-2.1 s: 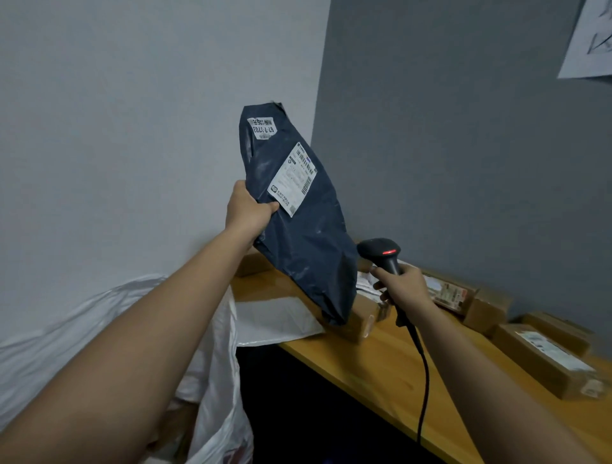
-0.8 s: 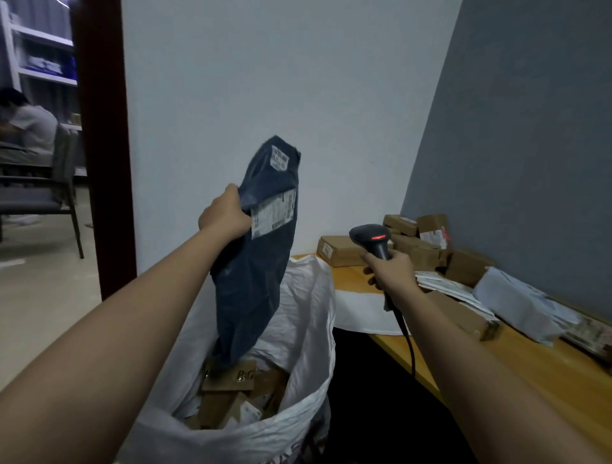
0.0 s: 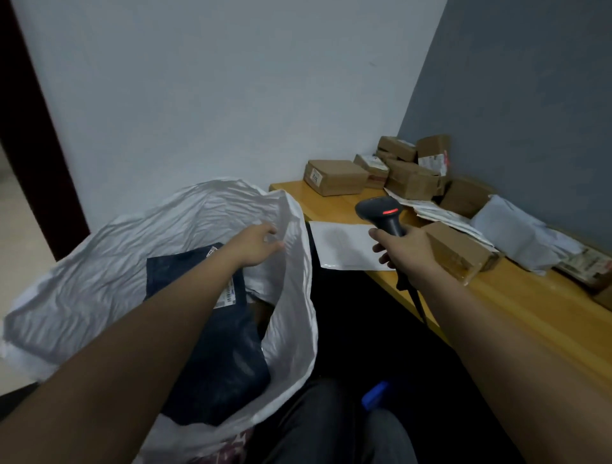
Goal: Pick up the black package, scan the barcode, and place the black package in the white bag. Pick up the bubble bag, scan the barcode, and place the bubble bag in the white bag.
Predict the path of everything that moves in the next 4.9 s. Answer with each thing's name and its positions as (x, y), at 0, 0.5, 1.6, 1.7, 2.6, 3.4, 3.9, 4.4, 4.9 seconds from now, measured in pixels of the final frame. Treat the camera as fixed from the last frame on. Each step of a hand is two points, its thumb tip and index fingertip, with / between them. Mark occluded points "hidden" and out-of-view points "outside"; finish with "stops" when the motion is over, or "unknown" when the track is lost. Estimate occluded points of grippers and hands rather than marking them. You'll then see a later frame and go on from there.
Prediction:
black barcode scanner: (385, 222) (417, 233) (540, 277) (559, 282) (600, 411) (566, 384) (586, 390) (581, 396) (568, 388)
shiny white bubble bag: (349, 246) (349, 246) (438, 213) (456, 229) (480, 342) (485, 314) (490, 314) (488, 312) (479, 305)
left hand: (284, 240)/(276, 229) (334, 217)/(339, 215) (421, 206)/(430, 201) (430, 218)/(440, 213) (456, 304)/(463, 303) (453, 319)/(463, 314) (459, 321)/(468, 319) (453, 320)/(467, 316) (447, 311)/(459, 308)
right hand: (370, 230)/(376, 230) (403, 243)/(407, 244) (515, 275)/(515, 283) (533, 281)/(528, 291) (562, 410)/(558, 417) (537, 393)/(532, 407) (550, 397)/(552, 414) (548, 403)/(549, 422) (539, 395)/(535, 405)

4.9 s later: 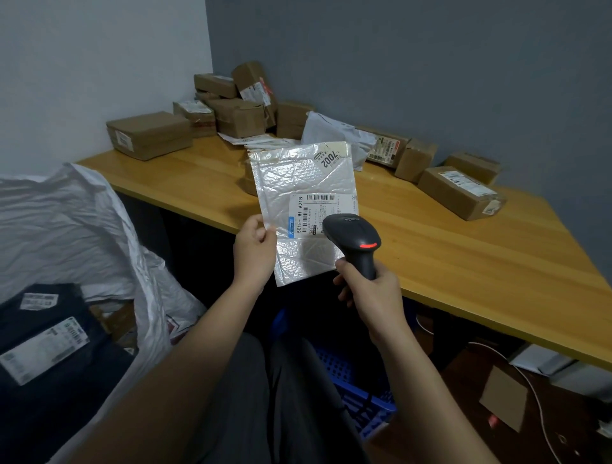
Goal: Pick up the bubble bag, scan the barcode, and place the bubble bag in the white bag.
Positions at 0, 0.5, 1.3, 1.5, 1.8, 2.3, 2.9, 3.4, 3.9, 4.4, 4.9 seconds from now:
black barcode scanner: (355, 247) (258, 176) (169, 202) (210, 187) (298, 160) (357, 172) (356, 189) (368, 197) (358, 201) (364, 192) (350, 181)
shiny white bubble bag: (305, 211) (179, 163) (66, 327) stops
cardboard box marked 4-3: (249, 174) (249, 174) (249, 174) (249, 174) (249, 174) (282, 153) (270, 170) (297, 182) (303, 199) (297, 185) (293, 182)
left hand: (273, 228)/(278, 220) (110, 164)/(120, 160) (9, 247)/(6, 231) (64, 185)/(70, 173) (222, 158)/(216, 149) (311, 175)/(288, 153) (265, 191)/(265, 183) (275, 176)/(275, 190) (307, 227)/(292, 178) (284, 198)/(260, 160) (301, 181)/(291, 155)
right hand: (339, 261)/(340, 270) (244, 197)/(248, 204) (160, 220)/(168, 226) (201, 203)/(208, 208) (285, 171)/(289, 178) (344, 180)/(349, 183) (340, 196)/(343, 200) (352, 205)/(353, 210) (344, 206)/(344, 215) (345, 200)/(346, 205) (334, 187)/(336, 190)

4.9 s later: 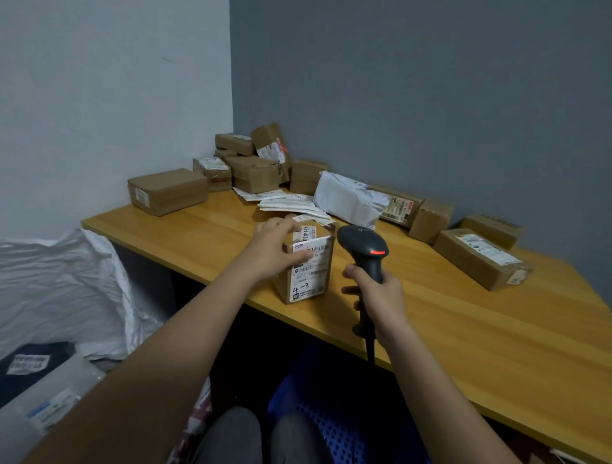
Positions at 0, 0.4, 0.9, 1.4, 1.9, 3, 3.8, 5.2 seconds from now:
black barcode scanner: (365, 256) (360, 274) (354, 277) (352, 280) (344, 267) (225, 249) (374, 226) (382, 265)
cardboard box marked 4-3: (304, 261) (308, 260) (309, 261) (308, 260) (291, 253) (103, 389) stops
small cardboard box with black tape: (314, 221) (314, 221) (314, 221) (314, 221) (314, 221) (314, 221) (314, 220) (333, 277)
left hand: (312, 252)/(304, 223) (304, 271)/(290, 225) (304, 269)/(297, 225) (303, 267)/(295, 224) (283, 259)/(263, 207) (90, 252)/(84, 235) (331, 238)/(315, 216) (327, 276)/(316, 264)
right hand: (347, 263)/(350, 265) (345, 289)/(347, 295) (342, 292)/(346, 300) (338, 296)/(345, 308) (329, 282)/(332, 290) (213, 263)/(218, 268) (360, 231)/(363, 237) (366, 269)/(367, 275)

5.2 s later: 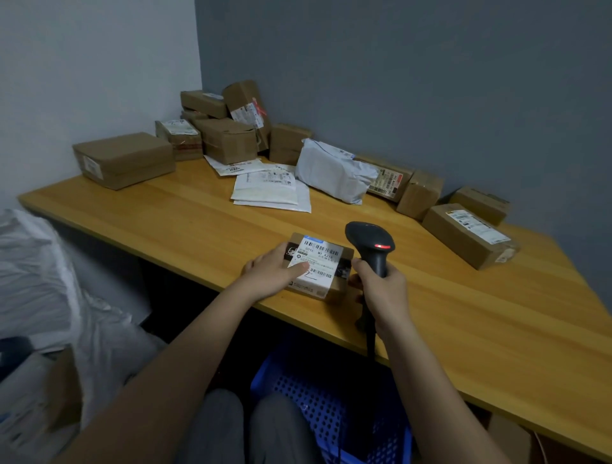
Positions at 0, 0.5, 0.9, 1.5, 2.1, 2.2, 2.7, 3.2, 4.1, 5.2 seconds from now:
black barcode scanner: (373, 251) (378, 270) (355, 308) (351, 307) (328, 265) (305, 253) (131, 266) (163, 269) (384, 188) (424, 192)
small cardboard box with black tape: (318, 265) (313, 261) (314, 259) (314, 258) (255, 227) (222, 217) outside (38, 423) stops
pale grey plastic mailer parcel: (333, 171) (333, 171) (333, 171) (333, 171) (333, 171) (333, 171) (333, 171) (333, 171) (333, 171) (368, 195)
left hand: (311, 261)/(299, 246) (305, 279)/(277, 234) (307, 283)/(279, 238) (307, 283)/(279, 238) (243, 250)/(208, 217) (205, 241)/(167, 216) outside outside (309, 197)/(302, 189) (361, 206)/(367, 206)
right hand: (355, 255)/(356, 261) (358, 283)/(360, 288) (338, 325)/(342, 337) (333, 325)/(336, 340) (310, 281)/(312, 289) (288, 269)/(289, 277) (119, 288)/(129, 297) (152, 289)/(157, 296) (371, 195)/(372, 200) (411, 199)/(413, 203)

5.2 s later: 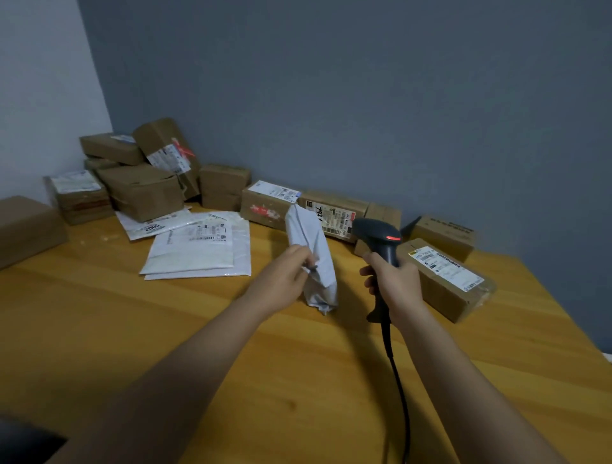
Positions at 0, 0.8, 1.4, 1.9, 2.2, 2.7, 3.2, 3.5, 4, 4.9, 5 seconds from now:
black barcode scanner: (380, 245) (339, 315) (380, 323) (350, 349) (354, 365) (315, 398) (284, 454) (275, 450) (126, 431) outside (83, 430)
pale grey plastic mailer parcel: (312, 256) (250, 357) (275, 454) outside (251, 405) (221, 397) (220, 408) (213, 411) outside outside outside
left hand: (307, 268)/(314, 268) (255, 359)/(201, 322) (234, 342)/(221, 298) (272, 396)/(253, 415) (229, 347)/(216, 363) (187, 381)/(166, 400) (189, 390)/(171, 407) (181, 388)/(162, 409) outside outside outside
right hand: (366, 255)/(368, 259) (317, 334)/(322, 336) (360, 343)/(365, 345) (332, 370)/(336, 379) (333, 385)/(337, 386) (289, 437)/(291, 442) outside outside outside outside outside

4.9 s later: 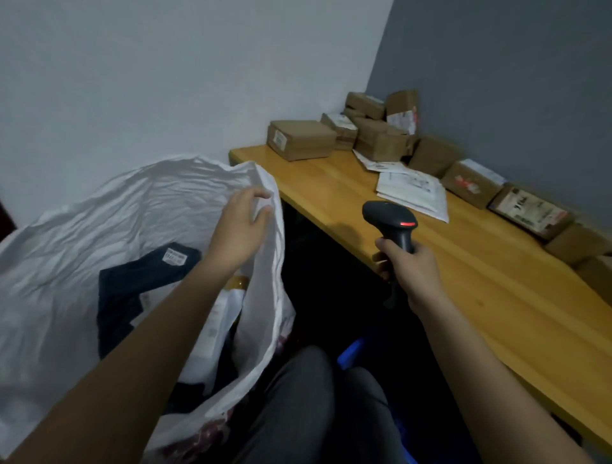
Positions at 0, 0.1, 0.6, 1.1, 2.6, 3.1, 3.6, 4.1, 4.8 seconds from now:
black barcode scanner: (393, 227) (421, 229) (518, 223) (509, 217) (544, 376) (571, 302) (572, 291) (519, 318) (503, 324)
white padded envelope: (408, 188) (408, 188) (408, 188) (408, 187) (437, 279) (461, 292) (462, 267) (472, 255) (471, 256)
left hand: (268, 202)/(269, 192) (309, 194)/(311, 186) (427, 204)/(421, 199) (426, 206)/(426, 198) (403, 288)/(394, 248) (419, 277)/(444, 250) (428, 287)/(405, 241) (436, 263)/(436, 250) (436, 265)/(437, 252)
right hand: (378, 240)/(379, 247) (405, 241)/(405, 246) (500, 229)/(500, 234) (494, 221)/(494, 225) (515, 380)/(513, 384) (532, 309)/(542, 310) (529, 301)/(542, 301) (495, 329)/(496, 339) (483, 337)/(484, 354)

